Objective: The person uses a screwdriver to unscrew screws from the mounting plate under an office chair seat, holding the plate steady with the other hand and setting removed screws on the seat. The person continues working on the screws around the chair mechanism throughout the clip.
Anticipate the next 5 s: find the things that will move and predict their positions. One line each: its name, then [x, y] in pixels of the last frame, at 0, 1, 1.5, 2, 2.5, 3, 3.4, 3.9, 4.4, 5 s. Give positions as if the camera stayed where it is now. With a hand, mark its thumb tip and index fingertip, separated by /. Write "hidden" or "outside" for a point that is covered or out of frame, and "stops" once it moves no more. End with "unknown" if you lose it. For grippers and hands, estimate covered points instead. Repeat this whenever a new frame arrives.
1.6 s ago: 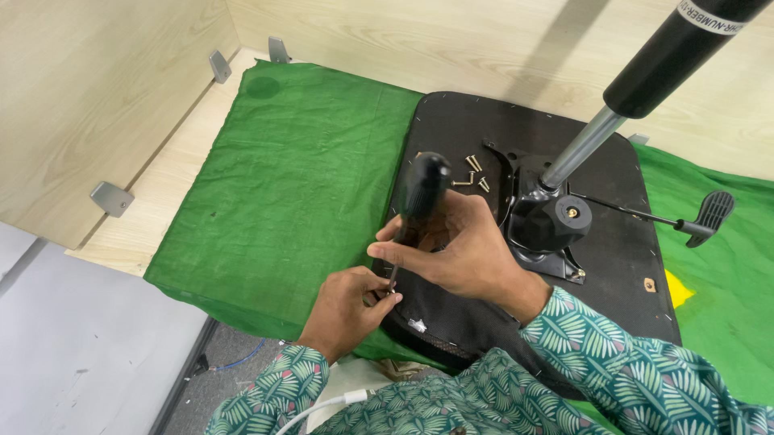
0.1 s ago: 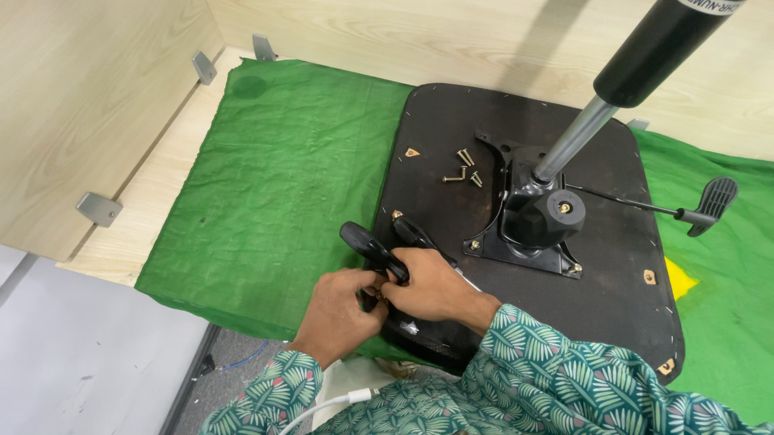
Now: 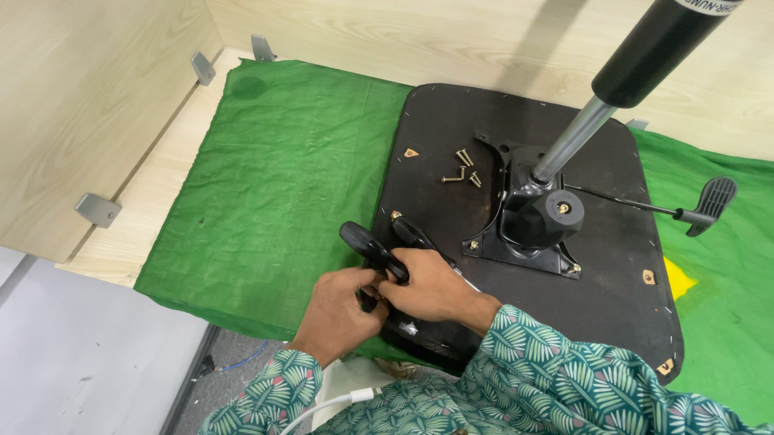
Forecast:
black-handled flat screwdriver: [397, 268] [422, 203] [396, 215] [395, 211] [407, 203] [372, 229] [409, 219] [395, 265] [395, 273] [395, 245]
right hand: [385, 285]/[398, 284] [405, 219]/[393, 217] [378, 244]/[374, 241] [375, 247]/[372, 236] [370, 244]/[391, 227] [356, 264]/[390, 244] [363, 248]/[379, 237] [383, 284]/[399, 286] [386, 295]/[395, 293] [401, 254]/[399, 273]

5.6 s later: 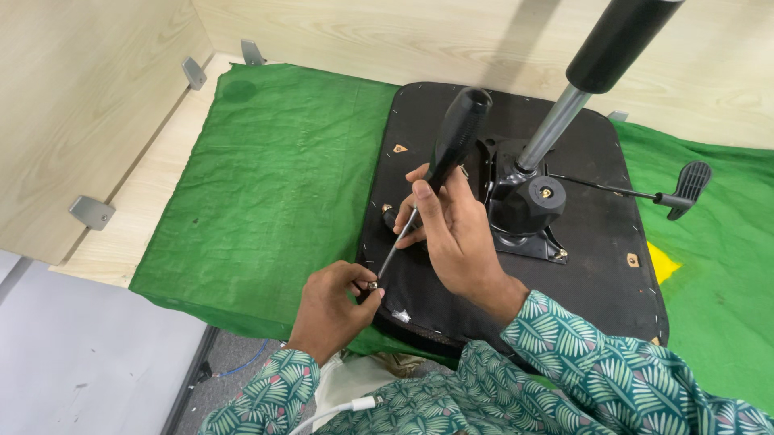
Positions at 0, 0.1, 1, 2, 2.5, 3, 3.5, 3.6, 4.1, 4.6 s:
black-handled flat screwdriver: [435, 178] [434, 184] [410, 212] [416, 200] [389, 205] [453, 169] [477, 123] [479, 120] [469, 112] [430, 123]
black-handled screwdriver: [420, 243] [420, 243] [420, 243] [420, 243] [420, 243] [420, 243] [434, 243] [442, 244] [458, 243] [456, 255]
left hand: [377, 295]/[370, 279] [378, 293]/[372, 280] [383, 291]/[369, 282] [382, 290]/[370, 280] [382, 290]/[372, 279] [387, 285]/[372, 277] [402, 233]/[386, 209] [409, 233]/[392, 209] [406, 228]/[391, 207] [386, 213]/[382, 206]
right hand: [421, 185]/[411, 178] [420, 194]/[409, 183] [378, 241]/[388, 222] [389, 226]/[387, 213] [375, 235]/[378, 210] [446, 155]/[431, 162] [466, 125]/[459, 125] [468, 118]/[462, 119] [459, 116]/[451, 111] [415, 128]/[416, 125]

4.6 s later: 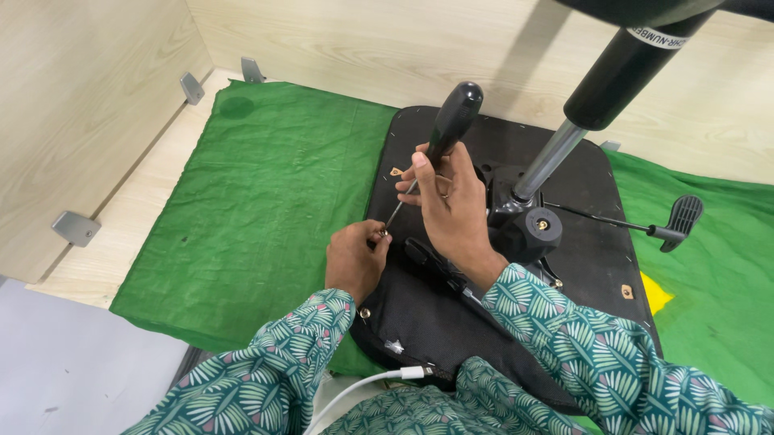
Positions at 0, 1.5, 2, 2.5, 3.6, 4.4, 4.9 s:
black-handled flat screwdriver: [433, 153] [423, 158] [401, 215] [407, 211] [407, 212] [419, 179] [446, 117]
right hand: [418, 158]/[419, 154] [397, 155]/[411, 170] [389, 232]/[400, 235] [391, 230]/[406, 228] [390, 232]/[406, 231] [398, 160]/[403, 187] [438, 103]/[430, 114]

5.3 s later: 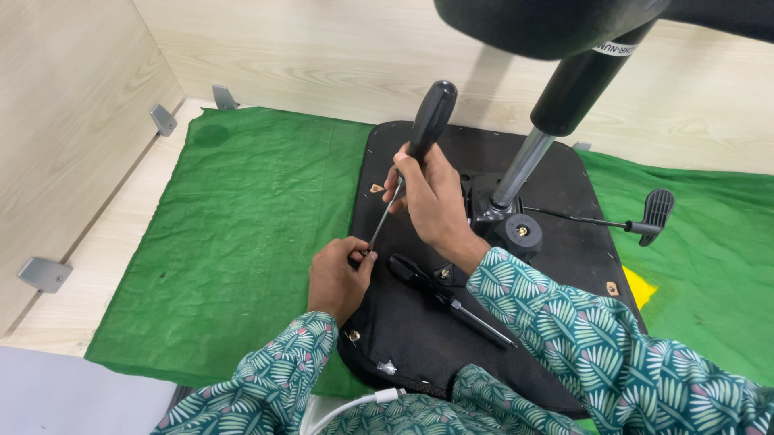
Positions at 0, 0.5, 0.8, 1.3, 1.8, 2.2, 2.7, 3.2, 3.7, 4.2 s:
black-handled flat screwdriver: [412, 157] [405, 165] [400, 165] [389, 161] [402, 165] [378, 161] [375, 172] [409, 145] [405, 208] [401, 256]
left hand: [372, 255]/[365, 248] [372, 256]/[364, 250] [372, 256]/[365, 252] [373, 259]/[365, 254] [372, 259]/[361, 255] [373, 255]/[363, 255] [373, 256]/[364, 254] [373, 257]/[363, 243] [345, 308]/[354, 292] [368, 340]/[363, 322]
right hand: [402, 153]/[397, 162] [382, 168]/[389, 167] [382, 168]/[387, 166] [370, 175]/[374, 168] [369, 176]/[386, 163] [363, 173]/[365, 164] [346, 186]/[365, 171] [393, 142]/[389, 147] [392, 215]/[386, 212] [381, 275]/[379, 265]

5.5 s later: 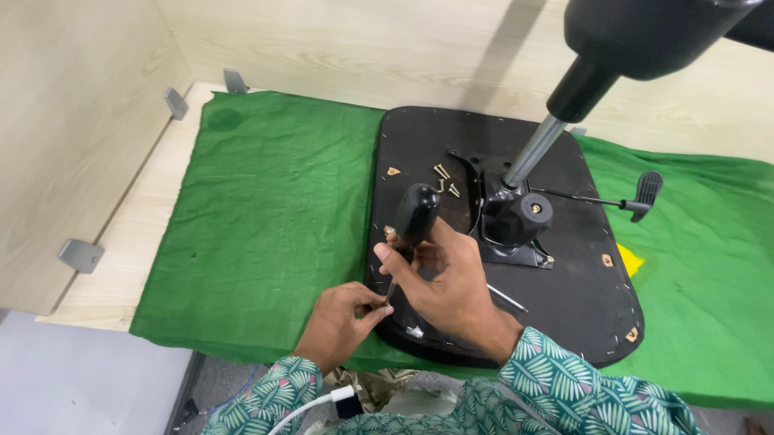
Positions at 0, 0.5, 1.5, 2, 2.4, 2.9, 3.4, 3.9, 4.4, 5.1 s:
black-handled flat screwdriver: [406, 238] [407, 246] [428, 218] [397, 285] [399, 286] [402, 289] [425, 269] [532, 240] [665, 198] [658, 204]
left hand: [388, 312]/[384, 302] [385, 310]/[380, 303] [395, 312]/[380, 304] [384, 314]/[388, 299] [384, 312]/[383, 299] [384, 315]/[393, 297] [408, 296]/[400, 284] [481, 281]/[478, 277] [554, 288]/[550, 270] [557, 272]/[552, 264]
right hand: [380, 255]/[387, 233] [390, 269]/[388, 248] [394, 217]/[417, 228] [390, 298]/[399, 299] [390, 302]/[403, 302] [395, 305]/[406, 301] [411, 274]/[411, 276] [517, 243]/[510, 248] [651, 195]/[635, 197] [641, 200]/[636, 204]

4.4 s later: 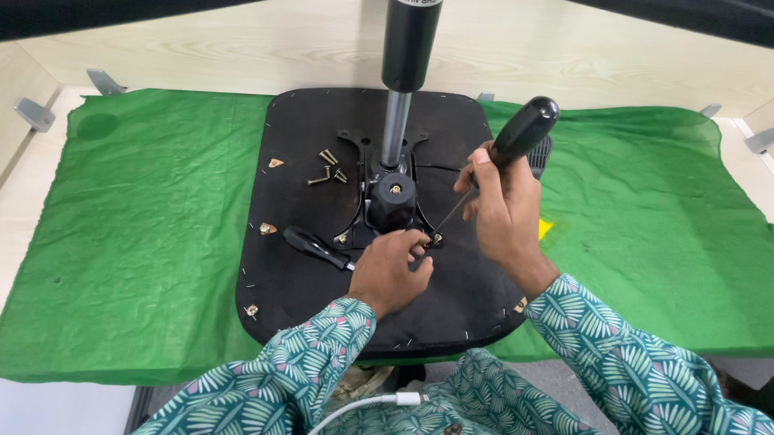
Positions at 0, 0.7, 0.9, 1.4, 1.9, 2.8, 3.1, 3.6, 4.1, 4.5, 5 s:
black-handled flat screwdriver: [498, 157] [506, 163] [505, 162] [488, 165] [485, 169] [482, 161] [495, 147] [463, 226] [466, 223] [466, 224] [474, 186]
left hand: [429, 262]/[426, 244] [439, 244]/[436, 236] stops
right hand: [482, 155]/[474, 159] [490, 161]/[486, 165] [488, 159]/[484, 175] [473, 176]/[470, 175] [471, 195]/[469, 176] [445, 175]/[468, 162] [470, 150]/[478, 149] [441, 236]/[454, 238] [441, 235]/[465, 238] [439, 235]/[461, 240] [459, 180]/[463, 201]

